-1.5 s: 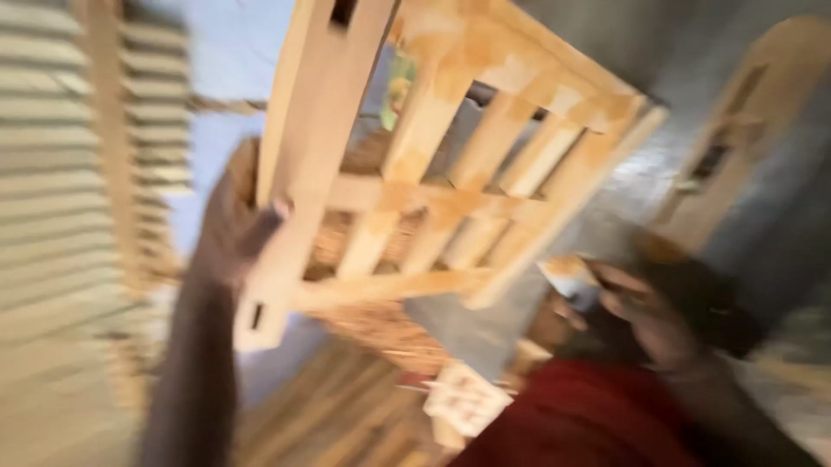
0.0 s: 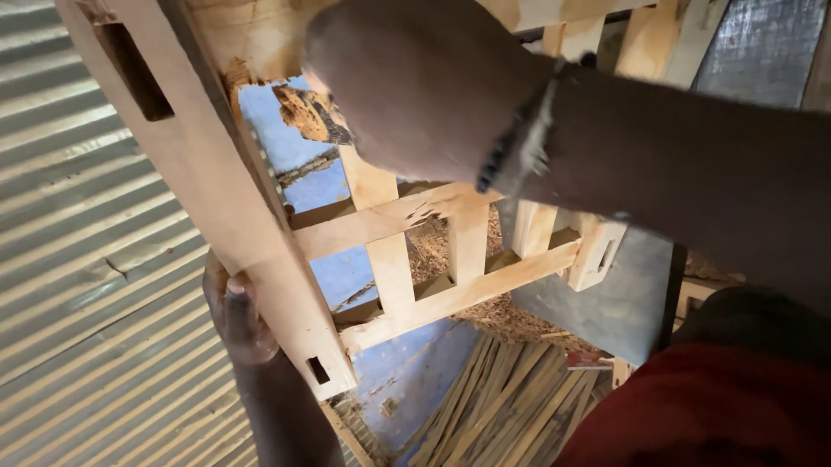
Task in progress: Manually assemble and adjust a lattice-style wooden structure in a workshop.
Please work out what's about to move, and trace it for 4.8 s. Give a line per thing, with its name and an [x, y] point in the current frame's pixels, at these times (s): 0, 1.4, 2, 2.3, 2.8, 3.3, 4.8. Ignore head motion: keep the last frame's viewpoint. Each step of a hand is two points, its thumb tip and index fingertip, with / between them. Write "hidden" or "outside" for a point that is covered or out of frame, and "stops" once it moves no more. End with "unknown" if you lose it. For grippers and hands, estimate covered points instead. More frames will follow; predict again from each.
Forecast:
wooden lattice frame: [396, 195] [407, 202] [413, 201] [409, 203] [391, 233] [394, 231] [411, 248]
metal putty scraper with wood filler: [325, 119] [310, 135] [328, 141] [355, 136] [273, 116] [297, 126] [358, 227]
left hand: [236, 286]/[253, 229] [250, 307]/[259, 241] [252, 306]/[268, 245] [237, 298]/[255, 245] [242, 290]/[268, 241] [252, 286]/[270, 236] [248, 285]/[275, 228]
right hand: [387, 84]/[420, 61] [324, 115]/[300, 98] [331, 127]/[329, 119] [378, 128]/[379, 111] [333, 140]/[306, 119] [351, 141]/[311, 118] [379, 224]/[357, 215]

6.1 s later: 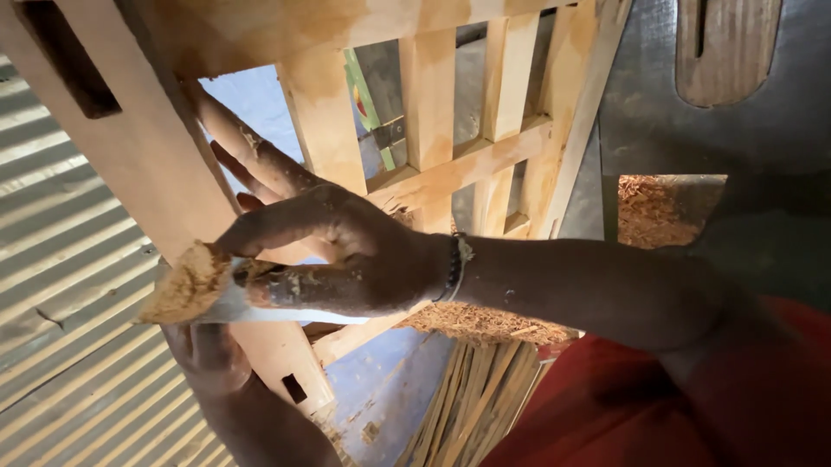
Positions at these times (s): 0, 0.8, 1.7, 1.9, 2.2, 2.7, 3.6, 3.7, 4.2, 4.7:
wooden lattice frame: [396, 175] [340, 183] [277, 251] [272, 262] [271, 278] [206, 243] [373, 142] [379, 144] [255, 224] [220, 279]
metal putty scraper with wood filler: [247, 292] [225, 55] [453, 58] [558, 158] [522, 170] [490, 175] [546, 137] [553, 134] [543, 131] [438, 153]
left hand: [207, 298]/[213, 264] [194, 240]/[192, 197] [207, 233]/[154, 203] [197, 219]/[157, 192] [241, 264]/[190, 214] [251, 310]/[166, 245] [395, 231]/[375, 222] [397, 224]/[377, 217] [268, 326]/[270, 294] [149, 282]/[135, 270]
right hand: [258, 299]/[241, 285] [291, 70]/[245, 44] [455, 70]/[426, 28] [536, 147]/[537, 105] [512, 168]/[509, 134] [493, 184]/[490, 149] [553, 156]/[538, 123] [560, 151]/[544, 119] [548, 140]/[534, 111] [447, 173]/[434, 140]

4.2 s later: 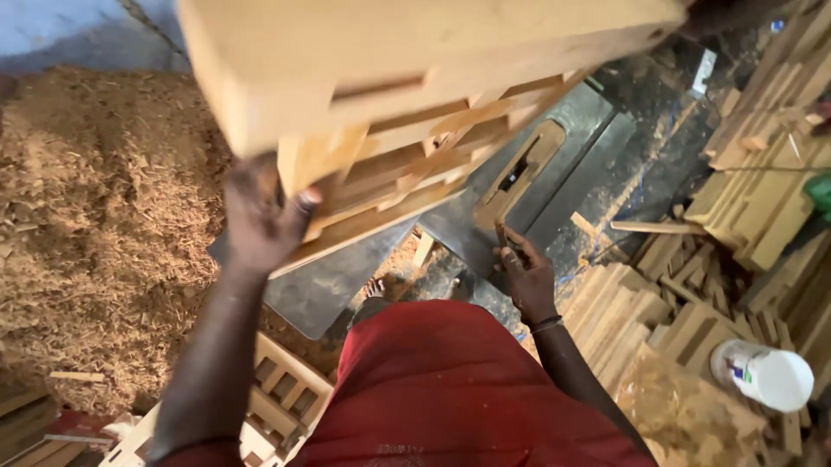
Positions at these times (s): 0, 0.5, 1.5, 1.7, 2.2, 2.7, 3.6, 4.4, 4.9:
wooden lattice frame: [422, 130] [414, 145] [405, 126] [401, 129] [392, 128] [393, 132] [401, 126] [407, 128] [402, 122]
metal putty scraper with wood filler: [503, 241] [481, 203] [451, 110] [454, 116] [445, 128] [449, 134] [490, 112] [479, 124] [454, 138]
left hand: [320, 185]/[319, 157] [373, 80]/[337, 38] [377, 93]/[340, 22] [375, 93]/[350, 18] [370, 92]/[343, 21] [366, 97]/[341, 22] [356, 93]/[316, 21] [358, 92]/[326, 24] [368, 90]/[337, 15]
right hand: [505, 249]/[504, 228] [480, 219]/[480, 194] [434, 131]/[446, 105] [438, 138]/[447, 108] [447, 138]/[444, 95] [446, 144]/[444, 108] [478, 122]/[489, 77] [468, 136]/[470, 94] [452, 152]/[448, 114]

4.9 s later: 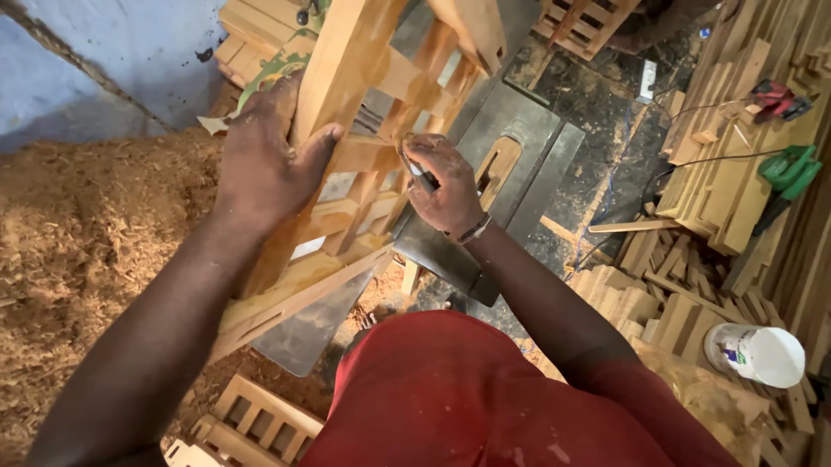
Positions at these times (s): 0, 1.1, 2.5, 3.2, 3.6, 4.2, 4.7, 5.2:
wooden lattice frame: [370, 156] [348, 173] [365, 154] [377, 158] [382, 157] [388, 162] stops
metal putty scraper with wood filler: [415, 166] [388, 138] [415, 142] [425, 146] [428, 178] [446, 135] [445, 135] [445, 142]
left hand: [337, 133]/[302, 73] [353, 129]/[310, 70] [342, 116]/[302, 47] [337, 114]/[299, 63] [353, 120]/[314, 57] [354, 128]/[303, 83] [364, 136]/[322, 78] [365, 129]/[342, 64]
right hand: [415, 179]/[407, 146] [399, 155]/[383, 122] [420, 160]/[422, 126] [429, 157]/[419, 120] [433, 191]/[422, 159] [445, 156]/[430, 133] [440, 159]/[431, 134] [436, 171]/[433, 141]

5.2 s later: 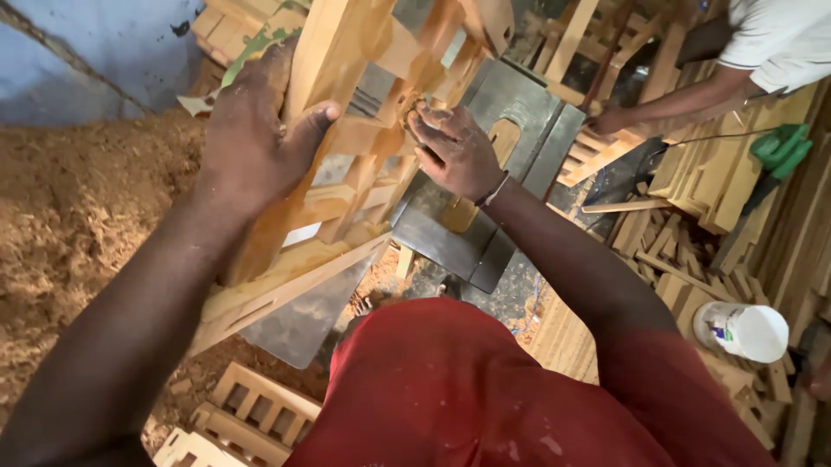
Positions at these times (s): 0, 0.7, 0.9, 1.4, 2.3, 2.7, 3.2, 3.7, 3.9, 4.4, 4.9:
wooden lattice frame: [364, 140] [367, 145] [367, 141] [365, 142] [366, 155] [367, 163] [378, 165] [431, 152] [419, 147] [421, 135] [432, 134]
metal putty scraper with wood filler: [426, 119] [418, 151] [415, 164] [409, 147] [405, 210] [448, 258] [477, 270] [516, 204] [504, 212] [520, 270] [516, 280]
left hand: [336, 110]/[305, 39] [333, 103]/[313, 41] [335, 100]/[315, 37] [342, 97]/[317, 32] [360, 90]/[339, 28] [402, 82]/[374, 51] [397, 116]/[375, 75] [422, 96]/[429, 110] [436, 85]/[448, 95] [464, 112]/[483, 105] [483, 97]/[501, 99]
right hand: [419, 151]/[413, 119] [417, 164]/[408, 131] [415, 176]/[407, 144] [399, 172]/[398, 141] [395, 221]/[394, 197] [442, 269]/[444, 245] [472, 279]/[476, 254] [503, 219]/[521, 193] [492, 226]/[509, 201] [512, 275]/[527, 264] [506, 284]/[525, 271]

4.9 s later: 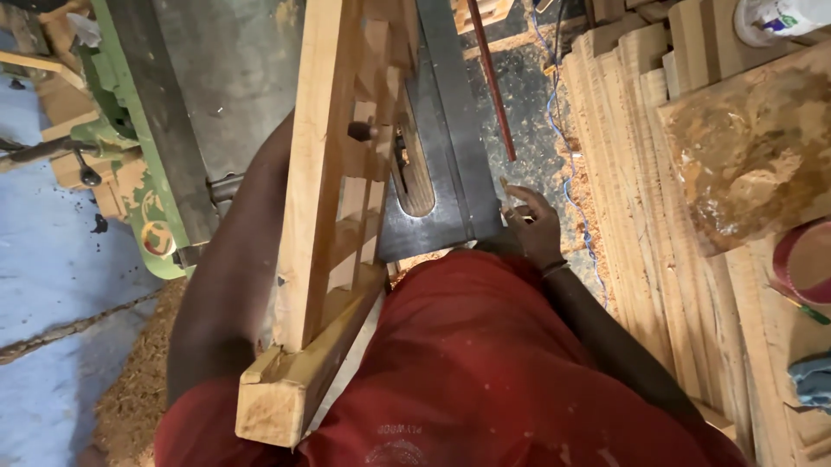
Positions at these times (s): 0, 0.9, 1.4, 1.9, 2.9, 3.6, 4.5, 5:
wooden lattice frame: [344, 162] [351, 153] [350, 150] [360, 150] [377, 141] [376, 132] [378, 121] [379, 117]
metal putty scraper with wood filler: [509, 201] [506, 198] [503, 199] [442, 113] [443, 116] [443, 114] [448, 124] [455, 111]
left hand: [351, 101]/[366, 90] [349, 93]/[365, 83] [364, 87]/[375, 72] [366, 85]/[376, 73] [383, 84]/[392, 80] [355, 117]/[365, 112] stops
right hand: [505, 211]/[509, 188] [501, 208]/[506, 187] [498, 210]/[503, 186] [442, 131]/[439, 100] [439, 131]/[432, 93] [436, 135]/[436, 93] [448, 139]/[432, 105] [445, 125]/[438, 96]

